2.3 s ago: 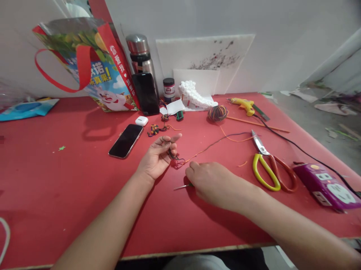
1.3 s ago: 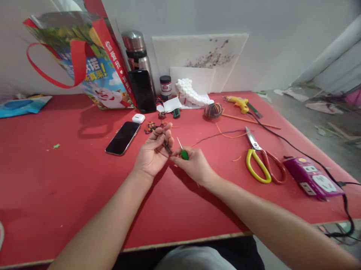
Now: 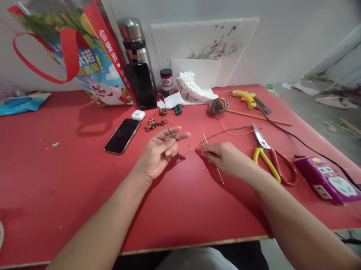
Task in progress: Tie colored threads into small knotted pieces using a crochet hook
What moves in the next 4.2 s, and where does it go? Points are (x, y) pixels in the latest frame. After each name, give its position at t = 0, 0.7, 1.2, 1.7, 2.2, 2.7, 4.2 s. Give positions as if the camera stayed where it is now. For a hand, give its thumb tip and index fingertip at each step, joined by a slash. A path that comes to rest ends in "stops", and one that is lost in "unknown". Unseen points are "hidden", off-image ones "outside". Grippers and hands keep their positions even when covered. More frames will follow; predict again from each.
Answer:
green-handled crochet hook: (213, 158) (224, 131) (231, 140) (218, 152) (217, 158) (218, 157) (241, 141)
multicolored working thread: (175, 143) (174, 141) (176, 142) (189, 156) (190, 161) (190, 158) (179, 141)
left hand: (177, 139)/(179, 130) (177, 138)/(181, 130) (181, 139)/(181, 135) (196, 157)/(195, 158) (195, 164)/(194, 168) (195, 160)/(195, 161) (181, 141)/(183, 128)
right hand: (204, 154)/(195, 152) (222, 134)/(216, 129) (216, 129)/(204, 140) (197, 147)/(190, 146) (194, 158)/(196, 158) (195, 156)/(198, 157) (233, 129)/(233, 134)

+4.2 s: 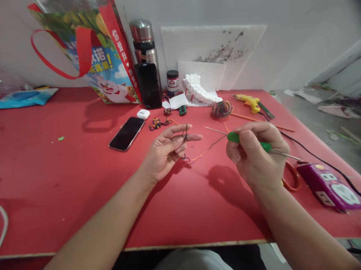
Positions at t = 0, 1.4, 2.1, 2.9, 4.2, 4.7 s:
green-handled crochet hook: (248, 142) (224, 145) (221, 142) (211, 153) (223, 147) (236, 146)
multicolored working thread: (185, 140) (187, 141) (187, 140) (186, 140) (186, 141) (191, 148)
left hand: (187, 140)/(190, 128) (188, 148)/(194, 132) (188, 146)/(191, 130) (185, 144)/(186, 121) (186, 146)/(191, 129) (190, 156)/(198, 142)
right hand: (241, 130)/(240, 135) (210, 143)/(211, 144) (213, 140)/(212, 140) (202, 154)/(197, 137) (212, 147)/(203, 137) (226, 148)/(216, 146)

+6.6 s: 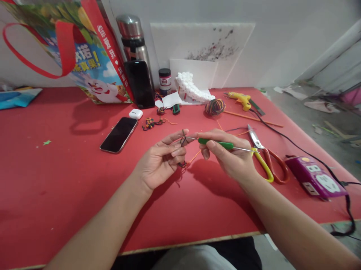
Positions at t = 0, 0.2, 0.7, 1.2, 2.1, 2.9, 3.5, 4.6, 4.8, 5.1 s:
green-handled crochet hook: (216, 144) (215, 148) (216, 149) (214, 157) (213, 157) (220, 156) (223, 154) (224, 159) stops
multicolored working thread: (183, 142) (183, 142) (184, 142) (186, 142) (191, 144) (193, 149) (195, 155) (192, 156) (191, 156) (192, 151)
left hand: (181, 146)/(186, 133) (181, 145)/(185, 133) (183, 145)/(187, 134) (184, 145)/(187, 134) (190, 149)/(190, 137) (196, 152)/(192, 143) (196, 154)/(198, 142) (189, 151)/(191, 147) (190, 142)/(191, 151) (189, 136)/(185, 156)
right hand: (206, 144)/(200, 136) (200, 148)/(200, 142) (198, 147)/(200, 144) (199, 150)/(193, 148) (198, 147)/(192, 138) (199, 144)/(198, 149) (202, 143)/(198, 145) (200, 147)/(199, 151) (199, 150)/(197, 151) (199, 146)/(197, 149)

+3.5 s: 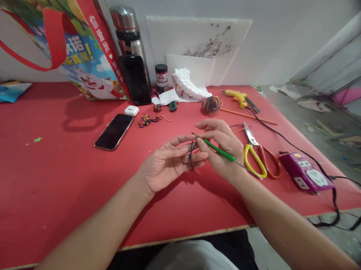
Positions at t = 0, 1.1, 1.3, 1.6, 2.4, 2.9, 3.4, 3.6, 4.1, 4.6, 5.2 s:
green-handled crochet hook: (218, 150) (219, 155) (217, 156) (217, 154) (223, 154) (221, 155) (213, 148) (212, 147) (219, 140) (225, 144) (230, 142)
multicolored working thread: (191, 151) (188, 152) (187, 153) (188, 148) (191, 145) (188, 146) (185, 140) (184, 140) (184, 139) (196, 150) (193, 144)
left hand: (192, 150)/(194, 139) (185, 147)/(187, 143) (186, 138)/(187, 147) (185, 133)/(181, 152) (194, 146)/(194, 137) (192, 143)/(195, 132) (183, 136)/(187, 127) (180, 135)/(186, 126) (182, 133)/(188, 123) (192, 144)/(200, 138) (189, 142)/(197, 130)
right hand: (198, 140)/(194, 142) (196, 144)/(195, 147) (195, 146)/(193, 148) (195, 143)/(193, 145) (203, 141)/(197, 141) (204, 146)/(199, 142) (200, 141)/(197, 136) (199, 141)/(199, 137) (205, 136)/(206, 141) (213, 144)/(214, 149) (211, 141)/(215, 148)

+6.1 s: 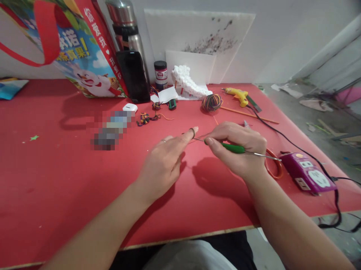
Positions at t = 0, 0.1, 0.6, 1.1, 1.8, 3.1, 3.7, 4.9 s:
green-handled crochet hook: (227, 147) (226, 148) (218, 155) (219, 152) (217, 147) (217, 153) (216, 160) (205, 156)
multicolored working thread: (192, 134) (191, 134) (191, 134) (191, 136) (189, 139) (189, 141) (190, 143) (182, 136)
left hand: (181, 151)/(203, 130) (179, 152)/(203, 132) (182, 152)/(206, 131) (185, 139)/(193, 121) (184, 131)/(184, 139) (189, 139)/(193, 121) (191, 146)/(190, 121) (183, 142)/(185, 119)
right hand: (207, 138)/(211, 150) (206, 139)/(208, 151) (202, 142)/(197, 144) (202, 142)/(189, 131) (198, 139)/(188, 135) (200, 143)/(189, 136) (201, 151)/(193, 147) (193, 151)/(183, 138)

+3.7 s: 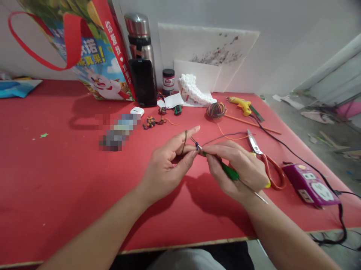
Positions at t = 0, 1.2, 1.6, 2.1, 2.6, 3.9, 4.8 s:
green-handled crochet hook: (224, 167) (213, 162) (217, 162) (225, 160) (229, 155) (220, 144) (216, 144)
multicolored working thread: (197, 149) (190, 141) stops
left hand: (199, 151)/(198, 127) (191, 147)/(194, 125) (189, 149)/(203, 130) (186, 150)/(204, 129) (186, 150)/(201, 128) (192, 143)/(191, 124) (194, 144)/(196, 130)
right hand: (209, 157)/(202, 153) (200, 157)/(193, 144) (202, 154)/(194, 148) (209, 152)/(200, 153) (210, 150)/(206, 152) (216, 141)/(208, 138) (213, 140)/(204, 140)

